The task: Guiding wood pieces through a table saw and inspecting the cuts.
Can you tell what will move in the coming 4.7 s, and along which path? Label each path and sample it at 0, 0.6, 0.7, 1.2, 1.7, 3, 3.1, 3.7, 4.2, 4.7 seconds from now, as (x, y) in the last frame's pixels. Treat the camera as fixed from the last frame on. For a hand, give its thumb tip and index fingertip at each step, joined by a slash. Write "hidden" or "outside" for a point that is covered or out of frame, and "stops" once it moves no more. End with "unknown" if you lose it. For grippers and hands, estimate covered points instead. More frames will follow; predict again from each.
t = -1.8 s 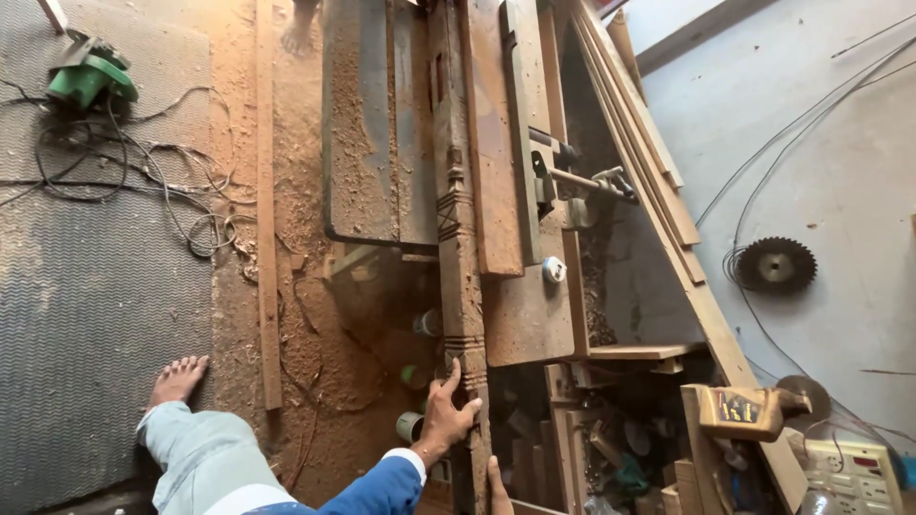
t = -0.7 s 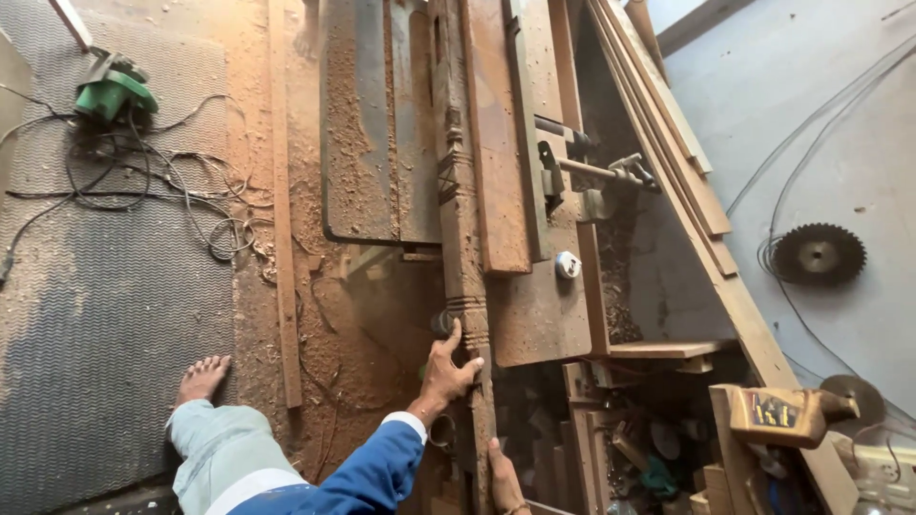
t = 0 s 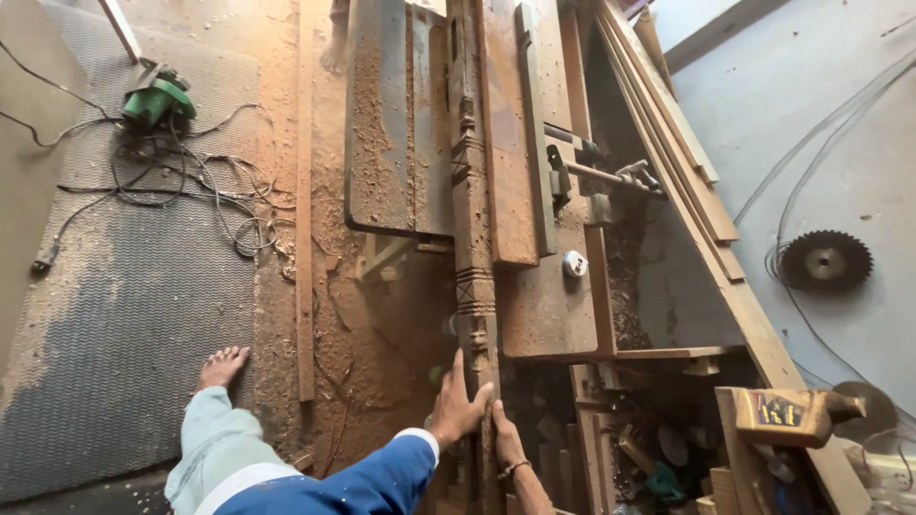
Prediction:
long carved wooden post: (471, 215) (473, 209) (473, 209) (467, 199) (469, 196) (473, 211) (473, 209) (469, 223) stops
left hand: (490, 386)/(457, 342) (488, 357)/(460, 325) (488, 350)/(459, 320) (482, 325)/(455, 298) (484, 304)/(457, 278) (494, 394)/(474, 359) (493, 389)/(471, 354) (490, 376)/(458, 346) (492, 368)/(460, 336) (491, 364)/(464, 326)
right hand: (498, 402)/(475, 416) (498, 373)/(474, 384) (497, 368)/(473, 379) (493, 347)/(469, 366) (495, 455)/(481, 450) (498, 420)/(484, 419) (498, 416)/(483, 416) (493, 408)/(479, 406) (490, 426)/(478, 432) (495, 403)/(481, 402)

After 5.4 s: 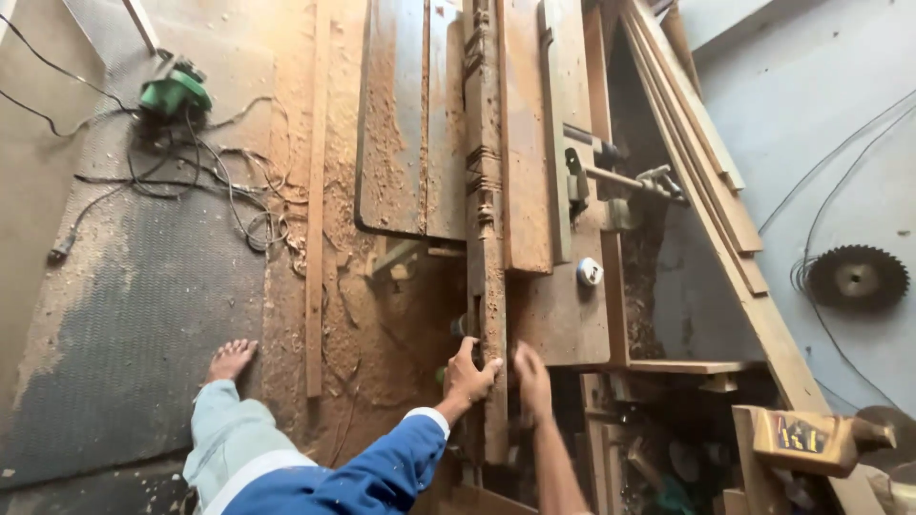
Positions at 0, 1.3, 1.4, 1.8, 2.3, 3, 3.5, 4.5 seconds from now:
long carved wooden post: (485, 200) (490, 189) (491, 189) (493, 187) (489, 178) (488, 165) stops
left hand: (500, 359)/(479, 340) (499, 399)/(483, 357) (498, 396)/(484, 356) (497, 380)/(486, 349) (495, 372)/(486, 341) (492, 364)/(483, 334) (492, 361)/(483, 331) (490, 347)/(483, 317)
right hand: (518, 353)/(511, 344) (508, 366)/(505, 356) (509, 362)/(505, 353) (511, 350)/(507, 342) (509, 342)/(506, 333) (508, 336)/(505, 328) (509, 332)/(505, 325) (509, 321)/(503, 324)

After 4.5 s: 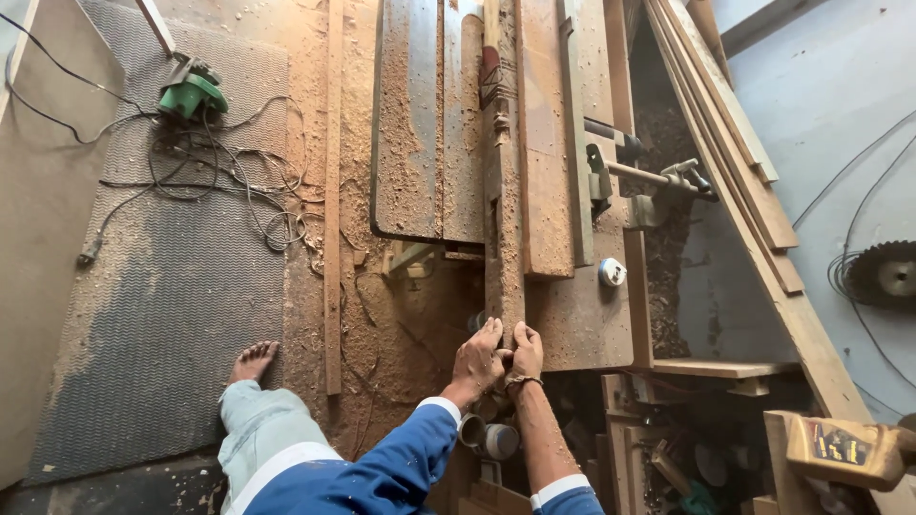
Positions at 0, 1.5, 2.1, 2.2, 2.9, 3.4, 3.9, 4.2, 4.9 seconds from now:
long carved wooden post: (502, 154) (490, 85) (488, 52) (490, 52) (498, 30) (498, 14) (496, 15) (495, 9) (497, 2)
left hand: (504, 349)/(497, 319) (505, 287)/(497, 258) (506, 267)/(496, 238) (506, 265)/(496, 237) (504, 237)/(493, 211) (501, 203)/(492, 187) (504, 184)/(489, 187) (504, 174)/(484, 176) (501, 151)/(489, 155)
right hand: (523, 322)/(518, 323) (533, 283)/(537, 253) (530, 266)/(597, 234) (527, 265)/(594, 230) (525, 263)/(594, 218) (523, 263)/(591, 218) (523, 260)/(590, 216) (523, 258)/(591, 214) (520, 178)/(535, 151)

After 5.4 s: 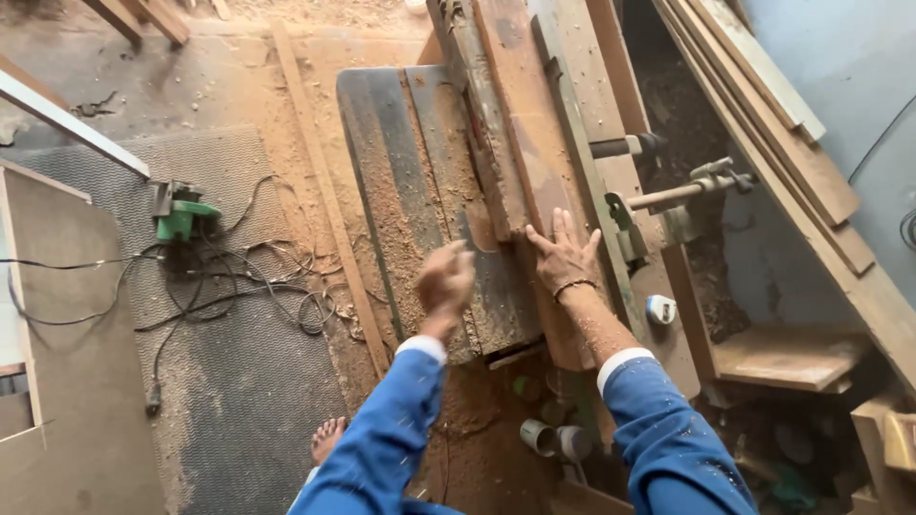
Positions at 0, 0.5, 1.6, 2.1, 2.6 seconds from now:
long carved wooden post: (482, 114) (450, 107) (450, 107) (450, 107) (485, 274)
left hand: (466, 253)/(460, 246) (408, 304)/(379, 298) (262, 427)/(261, 419) (228, 492)/(229, 477) outside
right hand: (543, 249)/(528, 230) (527, 231)/(514, 198) (488, 498)/(488, 494) (491, 345)/(455, 343) (526, 363)/(550, 348)

